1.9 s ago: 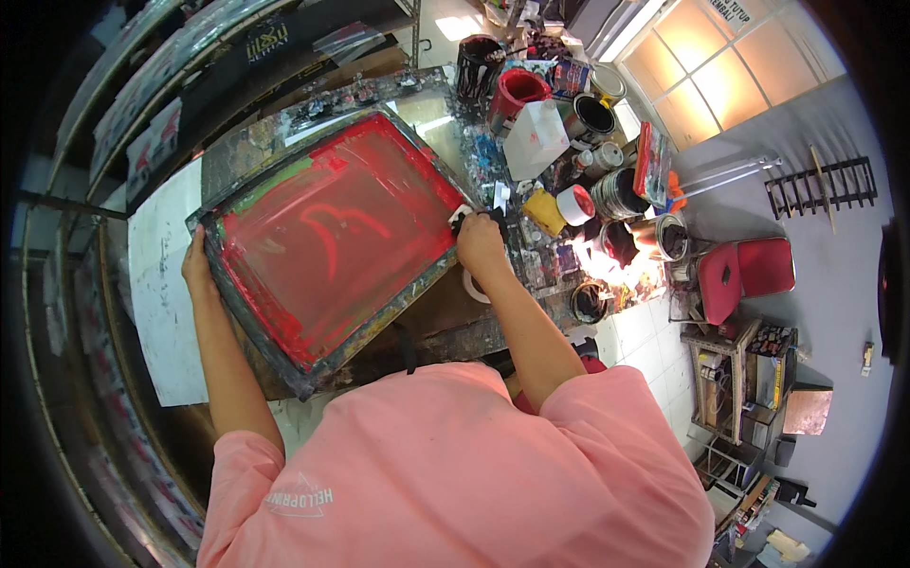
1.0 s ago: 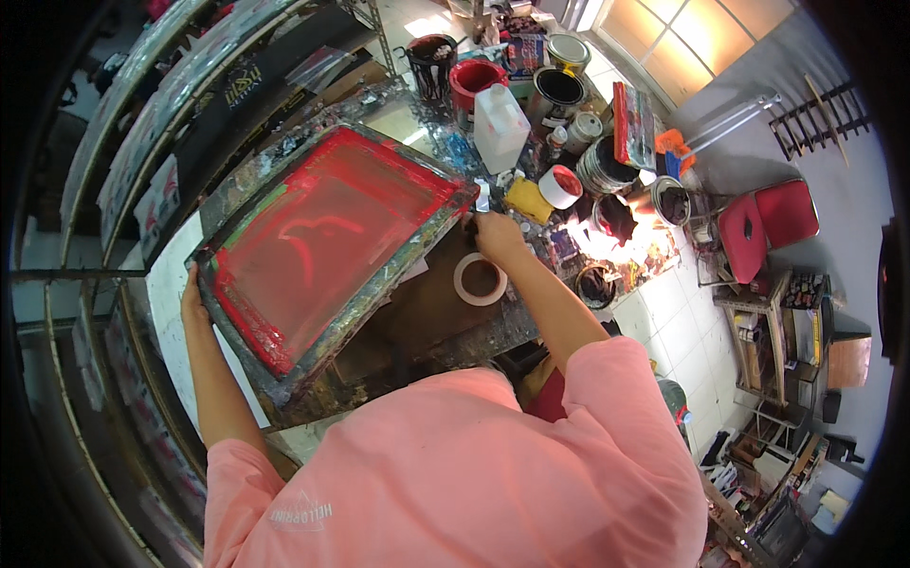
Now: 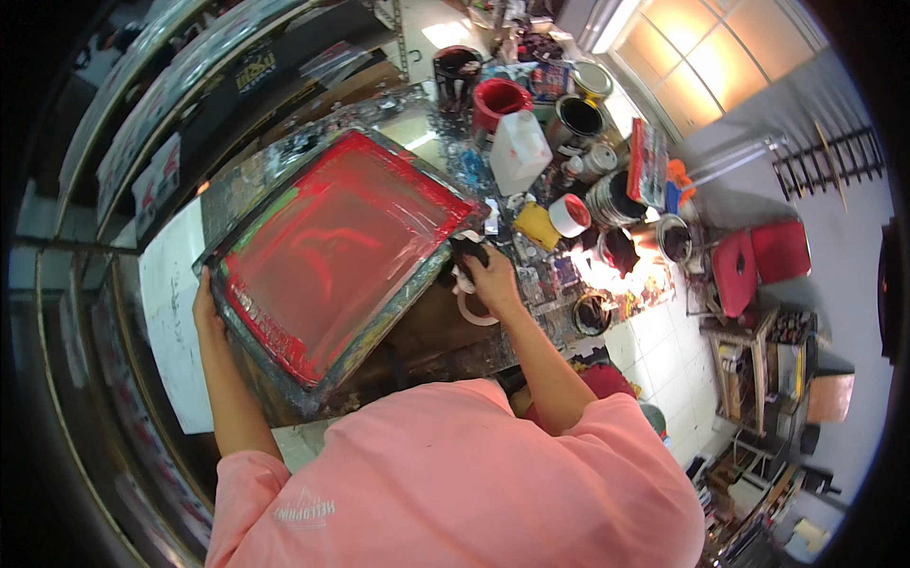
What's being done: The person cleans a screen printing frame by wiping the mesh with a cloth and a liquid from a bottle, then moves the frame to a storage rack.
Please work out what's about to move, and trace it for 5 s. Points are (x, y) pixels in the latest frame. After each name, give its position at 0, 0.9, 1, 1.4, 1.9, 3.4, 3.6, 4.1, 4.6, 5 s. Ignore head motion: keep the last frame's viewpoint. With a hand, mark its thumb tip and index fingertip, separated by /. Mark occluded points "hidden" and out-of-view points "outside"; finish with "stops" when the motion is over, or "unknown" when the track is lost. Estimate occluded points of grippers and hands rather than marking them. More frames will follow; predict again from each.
red-inked screen printing frame: (346, 256) (320, 260) (320, 263) (323, 259) (323, 262) (326, 258) (328, 260) (328, 259) (334, 244) (333, 248)
ink-stained black and white cloth: (468, 253) (354, 150) (353, 155) (351, 184) (401, 194) (420, 194) (453, 217) (436, 231) (423, 229) (511, 246)
left hand: (207, 266)/(222, 264) (206, 267)/(207, 258) (210, 269)/(208, 261) (207, 258)/(203, 252) (204, 263)/(200, 258) (204, 256)/(197, 261) (207, 255)/(197, 261) (208, 248)/(198, 255) (216, 238)/(203, 245) (207, 247)/(206, 245)
right hand: (468, 258)/(469, 254) (355, 158)/(352, 147) (361, 160)/(354, 151) (367, 192)/(352, 186) (411, 201)/(406, 192) (436, 201)/(424, 189) (462, 220)/(459, 209) (441, 231)/(445, 221) (432, 206)/(421, 211) (551, 233)/(526, 229)

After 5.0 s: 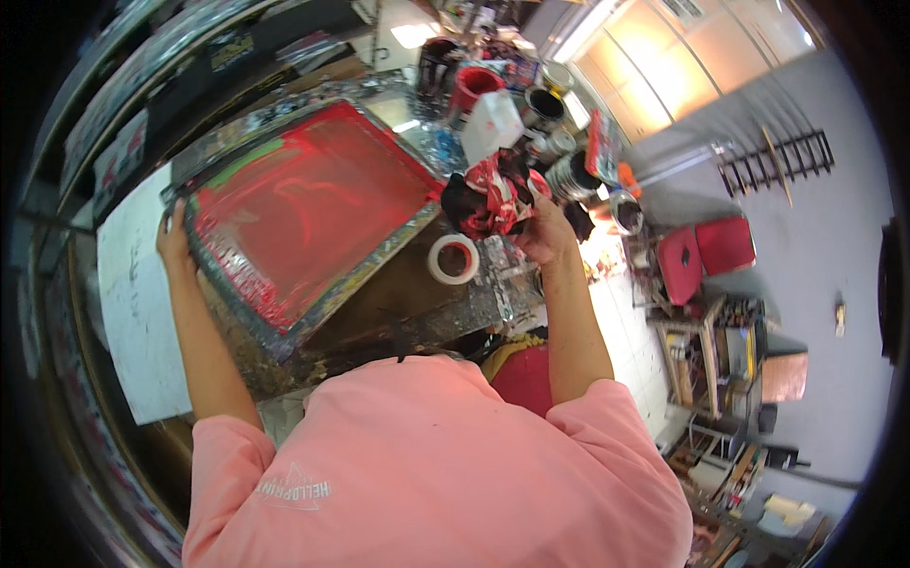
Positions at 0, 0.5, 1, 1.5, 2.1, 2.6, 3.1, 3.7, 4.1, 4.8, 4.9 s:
red-inked screen printing frame: (306, 213) (302, 220) (292, 223) (292, 219) (305, 219) (309, 214) (306, 209) (202, 248) (178, 344) (183, 380) (201, 364)
ink-stained black and white cloth: (491, 196) (546, 298) (607, 290) (575, 284) (548, 282) stops
left hand: (182, 200)/(177, 202) (176, 217)/(183, 213) (168, 216)/(178, 213) (171, 211)/(182, 207) (170, 212)/(173, 211) (176, 210)/(171, 211) (184, 193)/(190, 197) (142, 374)/(143, 367) (225, 485)/(212, 484) (239, 510)/(228, 501) (239, 491)/(230, 479)
right hand: (527, 185)/(505, 182) (568, 300)/(558, 291) (622, 294)/(611, 282) (589, 288)/(590, 282) (551, 289)/(554, 280) (479, 275)/(482, 268) (390, 244)/(380, 252) (351, 162)/(338, 158) (207, 244)/(207, 232) (251, 229)/(259, 234) (306, 235)/(306, 221)

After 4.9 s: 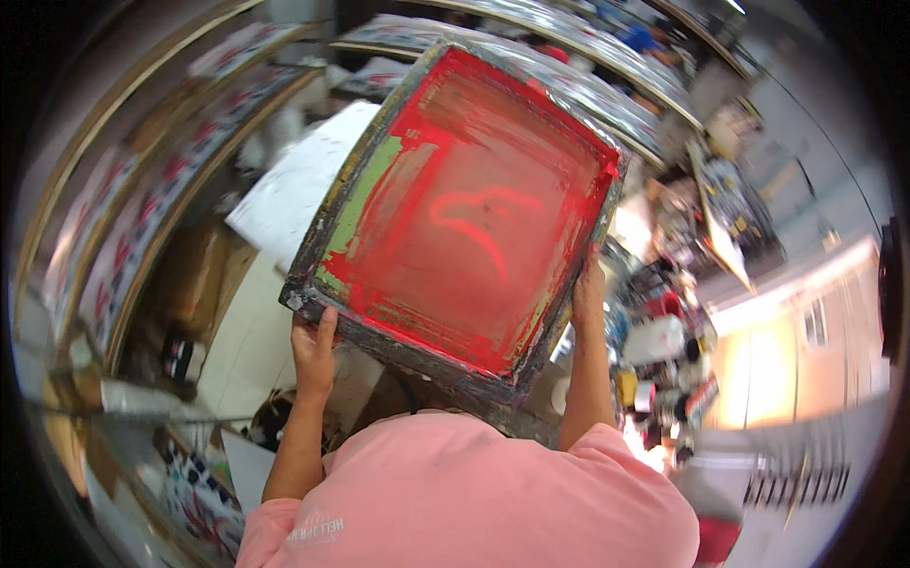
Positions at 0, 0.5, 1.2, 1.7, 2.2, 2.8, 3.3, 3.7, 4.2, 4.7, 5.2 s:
red-inked screen printing frame: (464, 223) (657, 392) (681, 483) (695, 505) (682, 530) (655, 541) (706, 528) (695, 527) (670, 538) (611, 546) (579, 545)
left hand: (330, 311)/(325, 300) (489, 366)/(489, 343) (575, 303)/(594, 339) (625, 352)/(608, 376) (612, 395)/(596, 411) (623, 432)/(600, 446) (653, 466)/(635, 482) (641, 480)/(624, 494) (642, 482)/(628, 490) (614, 479)/(590, 484) (535, 434)/(512, 430)
right hand: (592, 246)/(573, 246) (678, 496)/(679, 469) (642, 564)/(636, 546) outside outside outside (652, 510)/(643, 540) (658, 502)/(633, 542) (651, 519)/(653, 533) (605, 544)/(592, 542) (578, 543)/(564, 539)

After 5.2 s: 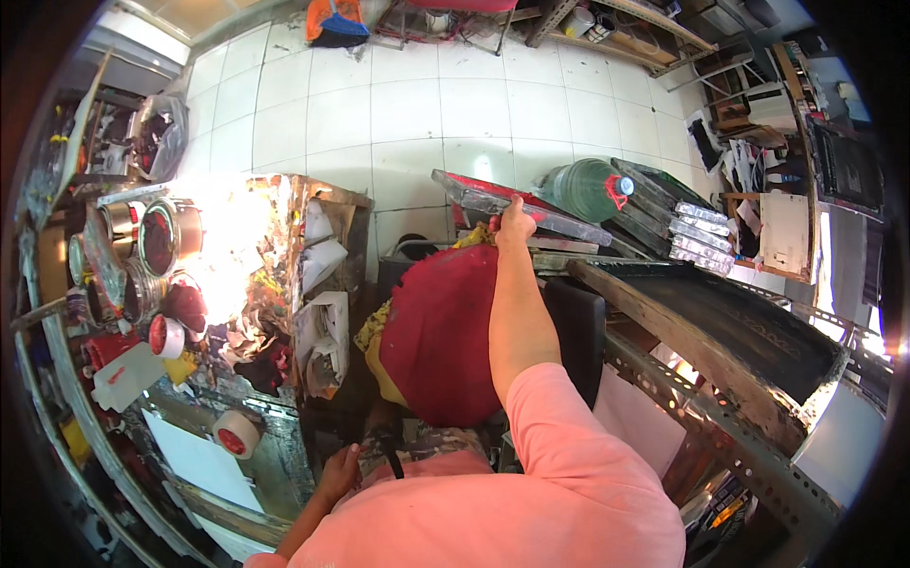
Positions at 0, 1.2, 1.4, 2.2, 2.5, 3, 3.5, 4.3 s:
red-inked screen printing frame: (519, 207) (519, 214) (517, 215) (468, 282) (468, 282) hidden hidden hidden
left hand: (354, 446)/(364, 451) (334, 461)/(351, 471) (334, 460)/(349, 469) (349, 473)/(351, 478) (348, 486)/(354, 478) (306, 561)/(320, 553) unknown
right hand: (516, 194)/(510, 213) (510, 202)/(515, 225) (504, 204)/(526, 229) (455, 221)/(472, 202) (396, 336)/(391, 311) (338, 488)/(328, 481) (321, 547)/(314, 542) outside

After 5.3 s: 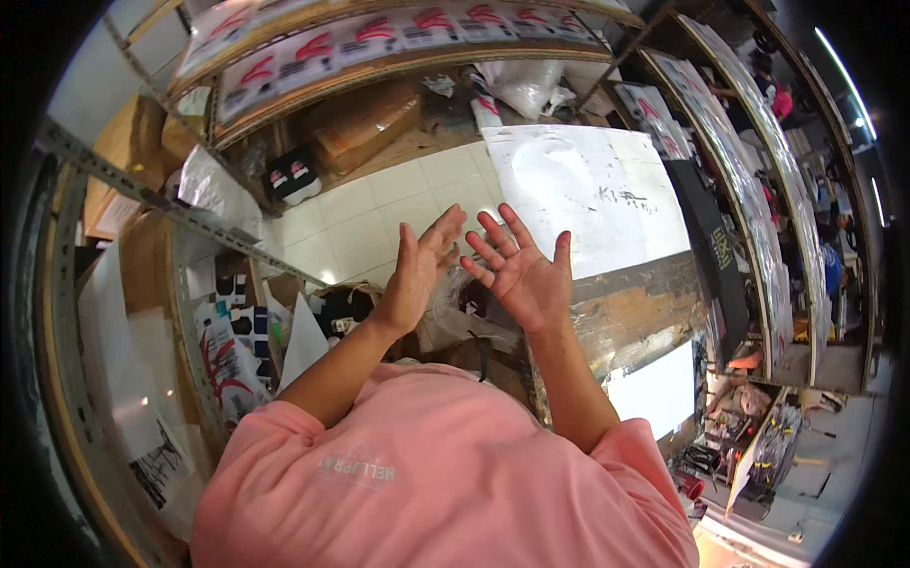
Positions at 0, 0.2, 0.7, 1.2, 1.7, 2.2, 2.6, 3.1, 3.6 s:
left hand: (394, 219)/(460, 212) (431, 208)/(514, 219) (609, 341)/(629, 279) (504, 229)/(499, 212) (354, 116)/(353, 126) (368, 9)/outside outside (359, 6)/outside (365, 6)/outside
right hand: (572, 231)/(505, 208) (581, 230)/(518, 213) (576, 267)/(532, 250) (619, 211)/(563, 199) (524, 138)/(500, 145) (419, 105)/(427, 112) (434, 85)/(441, 89) (429, 38)/(440, 42) (426, 59)/(440, 61)

